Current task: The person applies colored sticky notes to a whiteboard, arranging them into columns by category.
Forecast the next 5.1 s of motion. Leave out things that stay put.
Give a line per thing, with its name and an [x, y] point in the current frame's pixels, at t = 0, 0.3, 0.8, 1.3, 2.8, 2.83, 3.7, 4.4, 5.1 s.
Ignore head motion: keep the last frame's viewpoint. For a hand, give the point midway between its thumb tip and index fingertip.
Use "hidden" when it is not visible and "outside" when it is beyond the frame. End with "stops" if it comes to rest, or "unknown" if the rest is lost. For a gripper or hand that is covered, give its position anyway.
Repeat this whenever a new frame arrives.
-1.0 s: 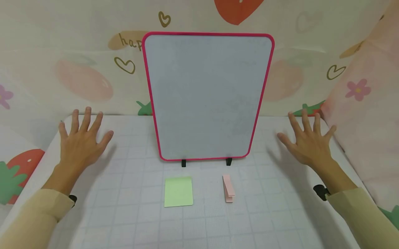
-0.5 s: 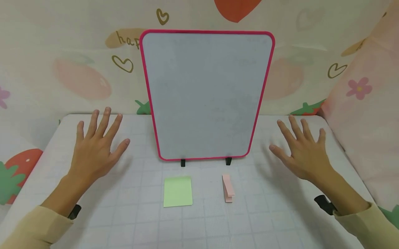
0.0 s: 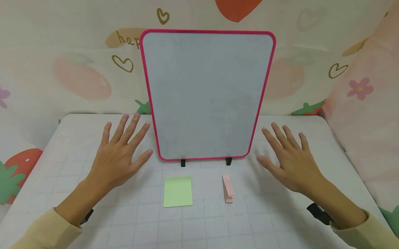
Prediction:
left hand: [150, 137] [164, 144] [192, 168] [209, 196] [220, 206] [220, 206] [222, 205] [219, 205] [218, 205]
right hand: [254, 143] [245, 151] [229, 169] [226, 181] [227, 187] [227, 187] [226, 186] [228, 185] [229, 177]

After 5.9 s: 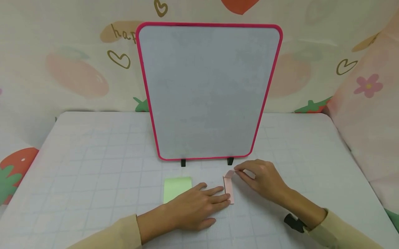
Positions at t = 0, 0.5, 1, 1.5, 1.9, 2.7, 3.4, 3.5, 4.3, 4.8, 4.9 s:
pink sticky note strip: [231, 172] [231, 165] [232, 144] [237, 120] [243, 105] [246, 83] [247, 78] stops
left hand: [219, 206] [220, 206] [220, 205] [219, 205] [219, 204] [222, 197] [221, 170] [222, 165] [228, 90] [230, 87] [231, 86]
right hand: [231, 169] [231, 163] [233, 146] [240, 125] [244, 112] [247, 92] [246, 88] stops

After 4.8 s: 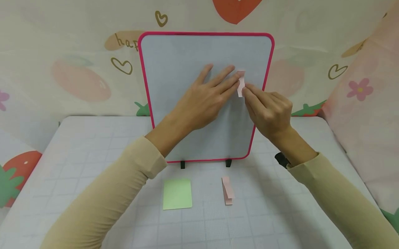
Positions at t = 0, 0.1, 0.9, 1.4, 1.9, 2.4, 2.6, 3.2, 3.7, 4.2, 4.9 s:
left hand: [227, 91] [227, 90] [226, 89] [226, 89] [225, 92] [226, 93] [225, 94] [223, 100] [217, 121] [209, 158] [210, 191]
right hand: [241, 93] [240, 94] [235, 96] [236, 87] [236, 89] [236, 89] [236, 89] [235, 95] [235, 115] [232, 153] [222, 186]

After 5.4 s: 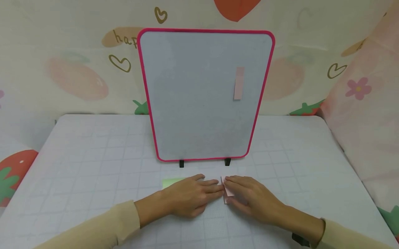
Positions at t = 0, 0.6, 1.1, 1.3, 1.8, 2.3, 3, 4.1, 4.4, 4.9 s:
pink sticky note strip: [228, 187] [227, 186] [226, 184] [226, 183] [226, 180] [225, 170] [228, 151] [237, 121] [237, 118] [237, 117]
right hand: [222, 186] [226, 189] [226, 187] [226, 186] [226, 181] [227, 170] [227, 154] [236, 129] [236, 126] [235, 125]

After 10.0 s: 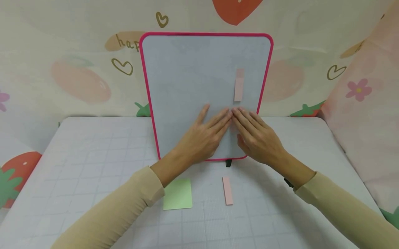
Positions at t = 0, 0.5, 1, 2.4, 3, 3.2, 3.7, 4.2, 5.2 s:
right hand: [232, 125] [231, 129] [231, 132] [192, 190] [188, 196] [187, 196] [187, 193] stops

